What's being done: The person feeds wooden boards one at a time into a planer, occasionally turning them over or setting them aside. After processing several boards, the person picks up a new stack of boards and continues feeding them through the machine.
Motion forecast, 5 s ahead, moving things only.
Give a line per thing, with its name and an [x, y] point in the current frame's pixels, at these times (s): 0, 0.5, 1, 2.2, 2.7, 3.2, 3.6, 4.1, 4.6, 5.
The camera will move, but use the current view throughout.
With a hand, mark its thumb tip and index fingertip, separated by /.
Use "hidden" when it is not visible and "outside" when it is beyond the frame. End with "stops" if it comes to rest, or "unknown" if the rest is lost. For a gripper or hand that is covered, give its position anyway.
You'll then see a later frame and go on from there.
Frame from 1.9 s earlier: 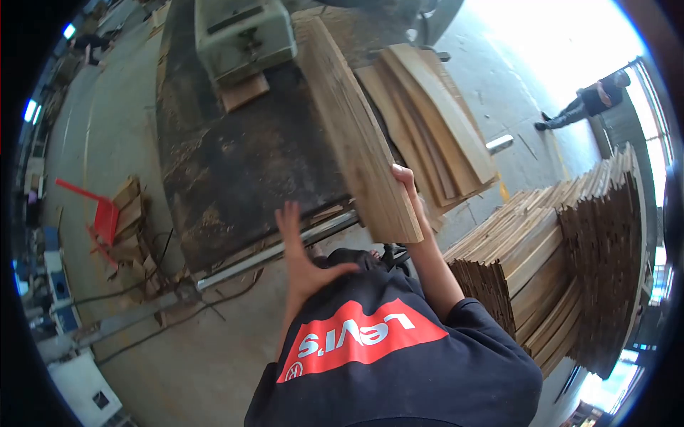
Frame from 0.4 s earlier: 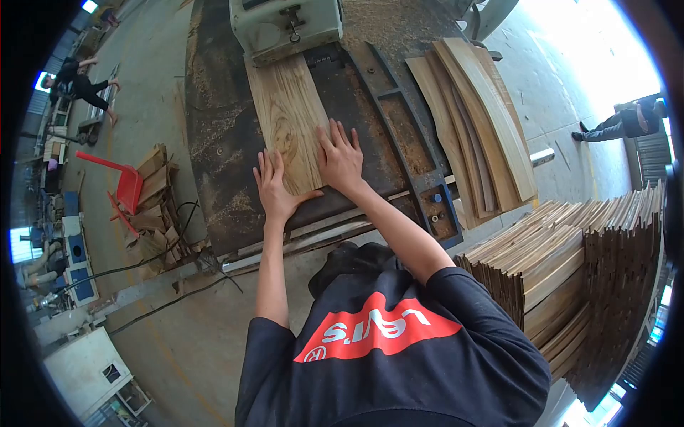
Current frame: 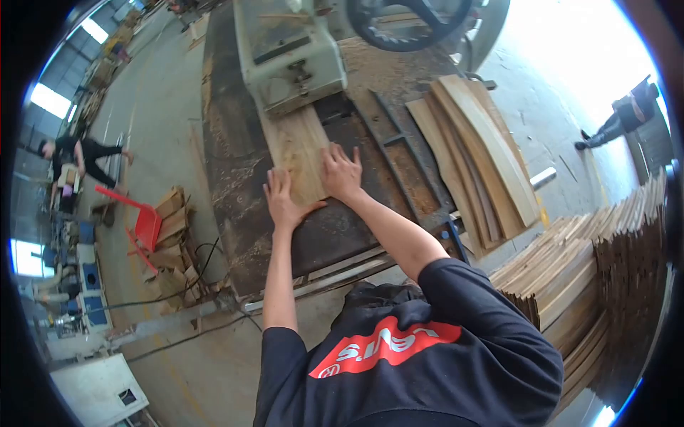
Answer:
wide dark-grained wooden board: [297, 152] [312, 144] [312, 144] hidden hidden hidden hidden hidden hidden hidden
narrow pale wooden board: [496, 144] [496, 144] [470, 175] [329, 199] [326, 182] [316, 152] [328, 153] [328, 153] [328, 153] hidden
wide tan wooden board: hidden hidden [493, 151] [493, 151] [493, 151] [493, 151] [493, 151] [491, 153] [416, 203] [331, 226]
left hand: [323, 202]/[283, 167] [313, 183]/[275, 164] [366, 234]/[326, 206] [360, 264]/[331, 229] [354, 246]/[328, 209] [340, 208]/[314, 169] [337, 204]/[302, 177] [331, 194]/[304, 175] [418, 321]/[385, 259] [370, 301]/[321, 264]
right hand: [322, 163]/[323, 144] [480, 162]/[507, 148] [475, 185]/[473, 178] [348, 237]/[351, 211] [344, 213]/[347, 189] [328, 171]/[330, 149] [346, 159]/[353, 128] [479, 199]/[512, 160] [450, 234]/[417, 237] [357, 248]/[352, 238]

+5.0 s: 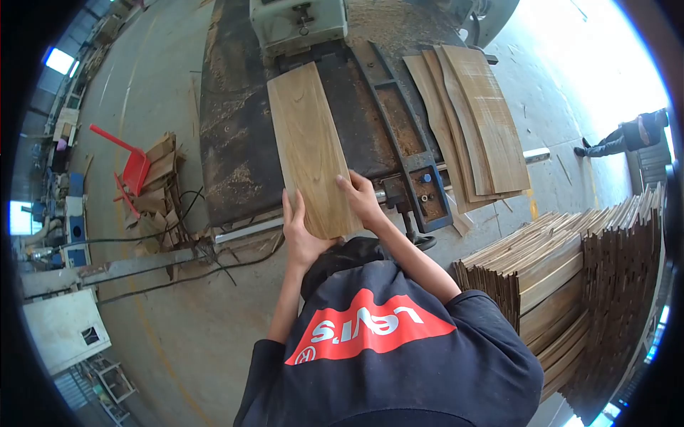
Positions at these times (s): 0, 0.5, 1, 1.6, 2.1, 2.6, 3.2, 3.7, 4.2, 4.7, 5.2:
wide tan wooden board: [311, 147] [303, 126] [299, 110] [299, 74] [308, 59] [308, 59] [308, 59] hidden hidden hidden hidden
broad oval-grained wooden board: [492, 115] [492, 115] [492, 115] [492, 115] [492, 115] [472, 116] [317, 150] [305, 125] [300, 96] [293, 74] [299, 63]
left hand: [342, 238]/[296, 190] [330, 206]/[291, 165] [328, 188]/[288, 147] [318, 142]/[283, 109] [310, 116]/[275, 95] [325, 143]/[298, 120] [352, 236]/[291, 183] [326, 209]/[281, 162] [324, 175]/[278, 132] [314, 141]/[274, 104] [309, 118]/[271, 89]
right hand: [335, 178]/[332, 171] [323, 177]/[331, 149] [321, 149]/[325, 129] [315, 104]/[315, 90] [432, 104]/[462, 83] [463, 146]/[498, 134] [354, 173]/[342, 177] [325, 175]/[333, 144] [321, 133]/[325, 113] [311, 100]/[315, 84] [438, 120]/[469, 105]

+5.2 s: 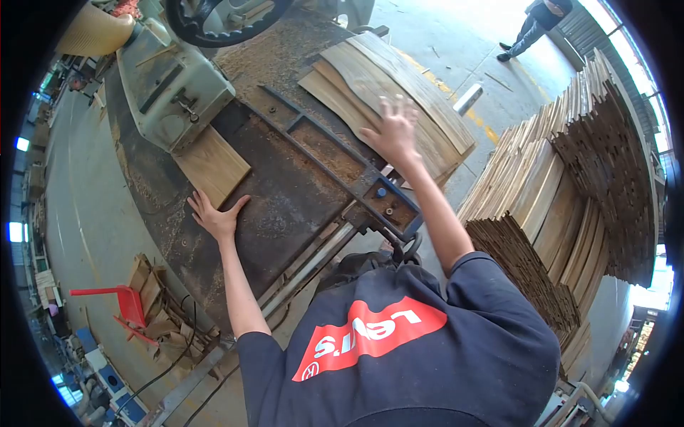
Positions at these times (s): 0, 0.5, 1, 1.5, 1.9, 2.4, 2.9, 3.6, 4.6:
wavy-edged tapered wooden board: [385, 101] [373, 108] [282, 226] [255, 211] [245, 195] [231, 178] [218, 162] [212, 152] hidden
straight streaked wooden board: [419, 89] [419, 89] [419, 89] [419, 89] [419, 89] [419, 89] [419, 89] [408, 79] [290, 220]
left hand: [246, 195]/[197, 188] [279, 217]/[230, 209] [360, 276]/[289, 262] [322, 263]/[264, 245] [306, 249]/[253, 228] [284, 228]/[234, 204] [261, 196]/[216, 181] [256, 187]/[211, 183] [364, 273]/[297, 254]
right hand: [362, 129]/[383, 95] [386, 161]/[393, 127] [313, 223]/[299, 233] [296, 241]/[289, 210] [284, 229]/[279, 200] [258, 197]/[253, 177] [234, 168]/[230, 149] [415, 128]/[432, 95] [325, 223]/[314, 232]

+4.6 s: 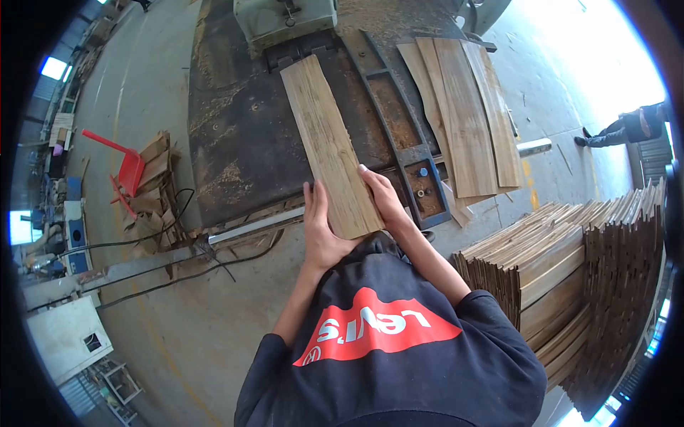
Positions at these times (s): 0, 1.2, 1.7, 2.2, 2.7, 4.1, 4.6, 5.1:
straight streaked wooden board: [329, 147] [293, 112] [300, 132] [270, 137] [297, 137] [282, 61] [297, 58] [297, 58]
left hand: [369, 234]/[318, 181] [334, 194]/[292, 148] [338, 258]/[286, 172] [284, 198]/[242, 162] [333, 237]/[305, 168] [300, 131]/[285, 76] [295, 133]/[265, 108] [305, 151]/[284, 131]
right hand: [360, 169]/[343, 173] [317, 158]/[324, 130] [315, 177]/[328, 159] [340, 140]/[339, 122] [320, 191]/[329, 156] [304, 90]/[305, 70] [448, 121]/[490, 105] [442, 153]/[478, 129]

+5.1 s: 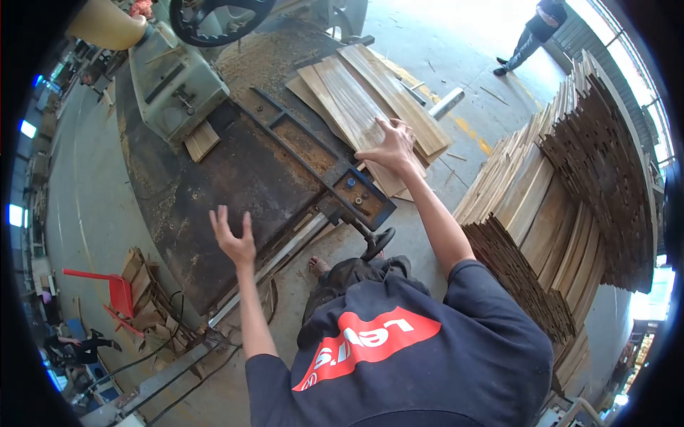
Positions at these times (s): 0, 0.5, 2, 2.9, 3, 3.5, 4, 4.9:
overlapping pair of brown boards: [358, 117] [261, 191] [204, 160] [195, 138] [195, 138] [195, 138] hidden hidden
narrow yellowish wooden board: [401, 96] [401, 96] [401, 96] [392, 92] [389, 97] [269, 228] [241, 211] [217, 177]
left hand: [247, 214]/[223, 206] [339, 262]/[265, 237] [244, 203]/[205, 182] [231, 201]/[211, 193] [245, 207]/[222, 197] [226, 215]/[220, 213] [241, 201]/[227, 196] [277, 226]/[232, 202]
right hand: [360, 157]/[381, 119] [274, 231]/[278, 184] [228, 165]/[221, 151] [401, 124]/[421, 106] [395, 129]/[415, 112] [354, 152]/[306, 176] [277, 232]/[275, 203] [253, 192]/[253, 174]

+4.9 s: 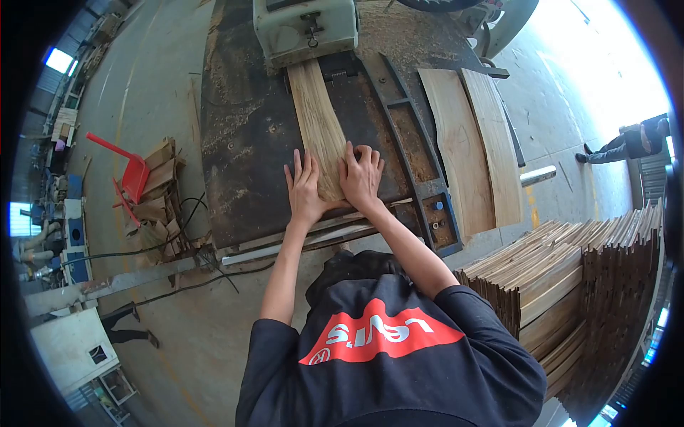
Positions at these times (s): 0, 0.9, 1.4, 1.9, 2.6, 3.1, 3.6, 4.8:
narrow yellowish wooden board: [318, 130] [325, 84] [336, 82] [336, 82] hidden hidden hidden hidden
wide smooth light wooden board: [495, 144] [495, 144] [504, 143] [493, 162] [339, 172] [331, 165] [317, 140] [310, 94]
left hand: [347, 204]/[313, 157] [331, 141]/[302, 100] [325, 126]/[293, 105] [380, 232]/[349, 190] [354, 241]/[316, 200] [354, 238]/[311, 200] [340, 213]/[300, 171] [326, 144]/[285, 113]
right hand: [341, 160]/[350, 143] [349, 121]/[355, 96] [480, 181]/[516, 169] [504, 186]/[478, 181] [364, 179]/[352, 180] [359, 180]/[357, 178] [340, 181]/[346, 156] [447, 169]/[478, 149]

